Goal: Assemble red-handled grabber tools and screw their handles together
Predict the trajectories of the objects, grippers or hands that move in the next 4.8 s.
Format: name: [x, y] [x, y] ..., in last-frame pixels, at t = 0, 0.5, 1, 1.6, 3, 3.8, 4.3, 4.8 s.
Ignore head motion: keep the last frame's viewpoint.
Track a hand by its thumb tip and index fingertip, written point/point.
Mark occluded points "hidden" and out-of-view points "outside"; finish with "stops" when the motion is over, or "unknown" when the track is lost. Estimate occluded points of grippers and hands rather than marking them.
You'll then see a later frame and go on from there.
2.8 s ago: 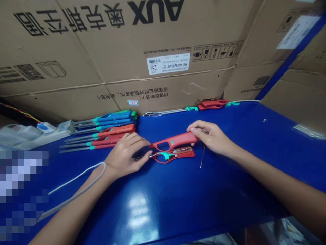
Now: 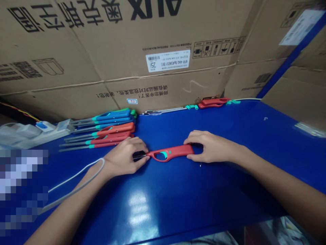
red-handled tool with metal tube: [172, 154] [172, 154] [172, 154] [172, 154] [171, 152] [169, 148] stops
left hand: [149, 156]/[150, 156] [150, 156]/[150, 155] [149, 156]/[149, 156] [148, 154]/[151, 156] [161, 157]/[163, 154] [159, 154]/[157, 152] [159, 153]/[156, 152] [150, 150]/[152, 153]
right hand: [188, 157]/[184, 147] [189, 157]/[185, 148] [189, 157]/[185, 147] [189, 157]/[185, 147] [180, 157]/[177, 149] [181, 149]/[176, 146] [180, 152]/[177, 145] [180, 153]/[178, 147]

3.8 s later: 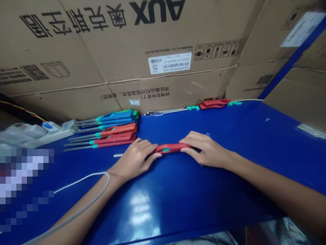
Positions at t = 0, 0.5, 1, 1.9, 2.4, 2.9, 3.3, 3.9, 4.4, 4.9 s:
red-handled tool with metal tube: [171, 148] [172, 148] [172, 148] [171, 148] [171, 150] [179, 153] [178, 156] [171, 157] [174, 156] [180, 154]
green plastic collar: hidden hidden hidden hidden hidden [199, 110] [191, 118] [169, 147] [166, 151] [166, 153]
left hand: [161, 154]/[159, 152] [161, 153]/[158, 152] [152, 150]/[154, 153] [157, 150]/[157, 149] [154, 150]/[157, 152] [162, 155]/[165, 154] [162, 157]/[168, 149] [163, 158]/[165, 150] [164, 157]/[166, 152] [165, 160]/[166, 152]
right hand: [183, 149]/[177, 146] [181, 152]/[178, 146] [182, 153]/[180, 148] [182, 149]/[178, 144] [181, 157]/[177, 150] [198, 112]/[199, 111] [190, 116]/[193, 117] [170, 150]/[170, 146] [168, 152]/[168, 151] [169, 158]/[168, 154]

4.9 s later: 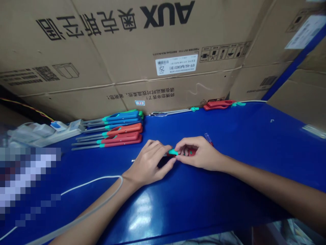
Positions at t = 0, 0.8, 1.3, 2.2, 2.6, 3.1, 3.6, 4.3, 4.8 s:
red-handled tool with metal tube: [187, 153] [178, 151] [190, 140] [191, 145] [190, 144] [190, 146] [195, 138] [193, 143] [194, 144]
green plastic collar: [173, 152] [157, 143] [158, 141] [159, 139] [159, 140] [159, 140] [150, 133] [148, 145] [149, 146]
left hand: [172, 159]/[173, 151] [156, 145]/[160, 140] [156, 145]/[162, 138] [155, 141]/[163, 134] [156, 142]/[163, 135] [156, 142]/[164, 136] [149, 137]/[151, 130] [157, 140]/[151, 152] [158, 142]/[155, 152]
right hand: [177, 157]/[176, 154] [179, 157]/[180, 149] [191, 144]/[195, 142] [192, 147]/[186, 142] [190, 148]/[187, 145] [191, 151]/[188, 148] [196, 141]/[194, 143] [194, 146]/[190, 143] [194, 147]/[190, 144]

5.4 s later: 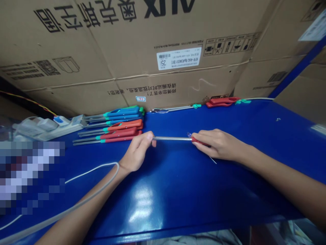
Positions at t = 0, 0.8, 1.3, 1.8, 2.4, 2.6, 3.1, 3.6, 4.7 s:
red-handled tool with metal tube: [195, 140] [195, 141] [195, 141] [195, 144] [195, 143] [195, 144] [197, 148] [194, 146] [193, 147]
green plastic collar: [151, 141] [155, 140] [156, 140] [157, 144] [156, 140] [158, 143] [158, 146] [156, 146] [151, 147]
left hand: [153, 133]/[154, 148] [164, 143]/[157, 140] [163, 143]/[157, 140] [164, 147]/[158, 143] [166, 143]/[160, 145] [166, 148]/[160, 144] [165, 150]/[160, 149] [165, 150]/[157, 148] [181, 165]/[179, 143]
right hand: [196, 143]/[193, 142] [195, 144]/[193, 142] [196, 145]/[191, 142] [196, 147]/[193, 147] [196, 147]/[192, 142] [197, 147]/[193, 146] [197, 151]/[198, 156] [196, 150]/[191, 147] [192, 148]/[190, 150]

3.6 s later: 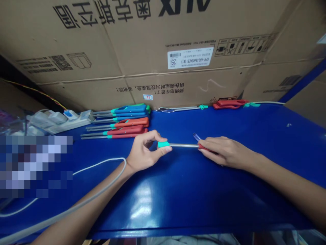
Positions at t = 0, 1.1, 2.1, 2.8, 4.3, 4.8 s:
red-handled tool with metal tube: [201, 146] [201, 148] [201, 146] [199, 153] [194, 150] [200, 150]
green plastic collar: [164, 144] [160, 145] [160, 137] [155, 141] [171, 140] [182, 145]
left hand: [172, 148]/[164, 146] [190, 164]/[188, 143] [167, 138]/[174, 135] [163, 140]/[171, 145] [181, 139]/[184, 139] [183, 150]/[180, 139]
right hand: [203, 150]/[197, 147] [200, 148]/[197, 150] [200, 148]/[196, 148] [197, 158]/[199, 162] [193, 152]/[197, 158] [197, 154]/[197, 156]

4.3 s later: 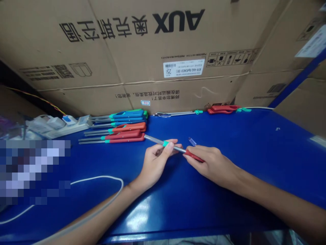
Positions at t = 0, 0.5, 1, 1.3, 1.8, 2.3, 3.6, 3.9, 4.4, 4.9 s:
red-handled tool with metal tube: [188, 153] [193, 153] [193, 155] [192, 156] [193, 163] [186, 153] [186, 161] [186, 159] [185, 163] [185, 163]
green plastic collar: [166, 144] [175, 148] [175, 150] [177, 153] [184, 161] [175, 149] [174, 156] [175, 152] [174, 156] [175, 155]
left hand: [175, 143]/[178, 142] [176, 153]/[174, 143] [178, 154]/[176, 151] [180, 156]/[178, 153] [187, 166]/[186, 162] [181, 153]/[178, 152] [180, 159]/[178, 158] [176, 154]/[178, 148] [178, 157]/[176, 159] [182, 156]/[177, 157]
right hand: [187, 155]/[191, 161] [191, 157]/[191, 159] [190, 158]/[192, 162] [190, 159]/[191, 162] [189, 164]/[192, 169] [189, 162]/[184, 151] [186, 170]/[183, 170] [184, 169]/[189, 174] [182, 172]/[187, 177] [182, 171]/[192, 178]

